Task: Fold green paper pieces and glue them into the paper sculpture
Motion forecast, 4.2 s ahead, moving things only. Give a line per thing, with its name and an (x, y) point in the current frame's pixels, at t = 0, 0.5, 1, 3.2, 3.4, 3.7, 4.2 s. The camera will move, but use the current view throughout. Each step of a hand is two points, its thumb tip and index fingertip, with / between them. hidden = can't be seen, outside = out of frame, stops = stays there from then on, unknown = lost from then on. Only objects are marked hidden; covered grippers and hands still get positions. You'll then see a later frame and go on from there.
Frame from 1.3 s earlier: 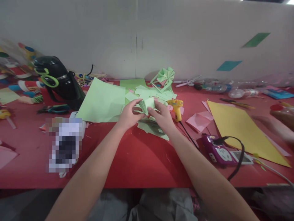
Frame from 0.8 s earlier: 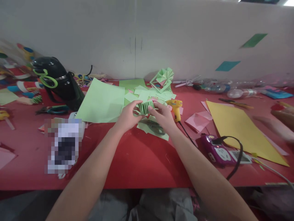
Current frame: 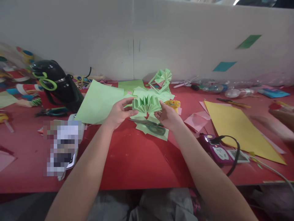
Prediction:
pleated green paper rosette: (147, 104) (146, 100) (145, 101) (151, 109) (152, 109) (151, 108) (145, 110)
yellow hot glue gun: (175, 104) (175, 104) (175, 104) (175, 104) (175, 102) (175, 98) (158, 106)
left hand: (138, 112)/(136, 99) (136, 104)/(133, 103) (135, 99)/(132, 107) (135, 110)/(133, 104) (136, 110)/(134, 104) (137, 109)/(135, 102) (137, 109)/(136, 102)
right hand: (159, 100)/(159, 104) (159, 100)/(159, 103) (154, 104)/(157, 103) unknown

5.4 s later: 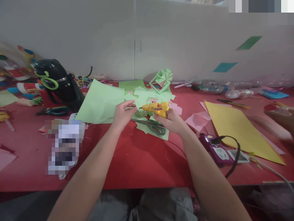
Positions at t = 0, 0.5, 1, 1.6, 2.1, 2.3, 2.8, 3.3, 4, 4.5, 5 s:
pleated green paper rosette: (144, 112) (153, 108) (153, 109) (152, 108) (152, 106) (151, 106) (152, 105) (149, 105) (148, 106) (147, 105) (147, 104)
yellow hot glue gun: (158, 109) (183, 99) (183, 104) stops
left hand: (138, 108)/(135, 101) (137, 109)/(135, 102) (137, 109)/(135, 102) (137, 109)/(136, 102) (137, 109)/(135, 102) (137, 109)/(136, 102) (141, 109)/(139, 102) (143, 110)/(142, 103) (143, 113)/(141, 105) (142, 112)/(140, 105) (141, 110)/(139, 104)
right hand: (154, 116)/(160, 120) (174, 106)/(177, 108) (181, 106)/(187, 100) (167, 114)/(165, 115) (168, 106)/(167, 105) (167, 106)/(166, 103) (165, 103)/(165, 100) (158, 106)/(152, 104) (155, 107)/(150, 108) (149, 111)/(143, 110) (147, 113)/(140, 113)

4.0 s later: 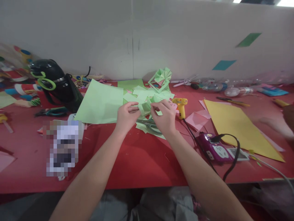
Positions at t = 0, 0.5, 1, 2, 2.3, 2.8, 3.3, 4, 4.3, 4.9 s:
left hand: (142, 112)/(140, 105) (141, 111)/(139, 104) (140, 110)/(138, 103) (138, 108)/(136, 104) (137, 109)/(138, 101) (142, 111)/(147, 105) (144, 111)/(146, 108) (140, 110)/(144, 111) (143, 111)/(146, 110) (147, 120)/(139, 92)
right hand: (154, 106)/(149, 107) (147, 110)/(142, 110) (146, 112)/(139, 113) (152, 111)/(147, 109) (156, 107)/(155, 101) (150, 111)/(145, 110) (152, 109)/(148, 111) (149, 112)/(146, 110) (151, 110)/(147, 112) (154, 107)/(155, 109)

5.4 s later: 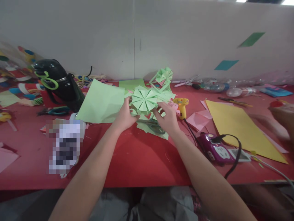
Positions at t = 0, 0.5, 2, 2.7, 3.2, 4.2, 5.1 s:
pleated green paper rosette: (144, 101) (145, 102) (139, 99) (136, 99) stops
yellow hot glue gun: (182, 104) (182, 104) (182, 104) (184, 93) (168, 100) stops
left hand: (141, 116)/(134, 98) (142, 119)/(135, 98) (135, 110)/(132, 101) (131, 109)/(127, 100) stops
right hand: (154, 109)/(154, 110) (157, 108)/(155, 112) (166, 102)/(168, 97) (175, 100)/(178, 106) (162, 109)/(160, 110) (159, 110)/(162, 113) (159, 110)/(164, 114)

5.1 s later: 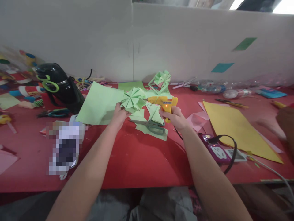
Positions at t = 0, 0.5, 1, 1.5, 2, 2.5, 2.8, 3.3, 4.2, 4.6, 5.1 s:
pleated green paper rosette: (133, 99) (132, 100) (133, 100) (133, 100) (132, 99) (134, 97) (136, 98) (139, 102) (140, 104) stops
yellow hot glue gun: (164, 103) (164, 103) (164, 102) (164, 102) (165, 102) (173, 105) stops
left hand: (130, 110)/(125, 103) (131, 108)/(126, 103) (130, 111)/(126, 103) (131, 111)/(126, 103) (130, 111)/(126, 103) (133, 109)/(126, 102) (134, 109)/(129, 102) (134, 113)/(132, 104) (135, 114)/(133, 105) stops
right hand: (157, 111)/(162, 115) (158, 112)/(162, 115) (158, 111)/(164, 117) (158, 111)/(163, 116) (158, 110)/(163, 115) (167, 110)/(172, 112) (170, 106)/(177, 102) (152, 113)/(154, 105) (153, 112)/(153, 114) stops

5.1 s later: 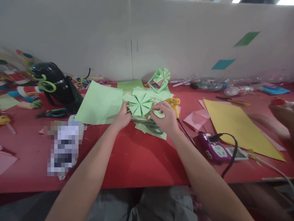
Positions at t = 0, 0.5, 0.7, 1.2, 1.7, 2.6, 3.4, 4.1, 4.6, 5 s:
left hand: (135, 113)/(132, 104) (136, 113)/(132, 101) (136, 111)/(132, 104) (132, 108)/(131, 109) (132, 108)/(132, 109) (134, 110)/(134, 110) (133, 109)/(133, 109) stops
right hand: (152, 112)/(152, 112) (156, 108)/(155, 111) (157, 108)/(156, 110) (153, 108)/(154, 107) (152, 110)/(154, 111) (154, 109)/(157, 115) (154, 109)/(154, 113) (154, 109)/(152, 110) stops

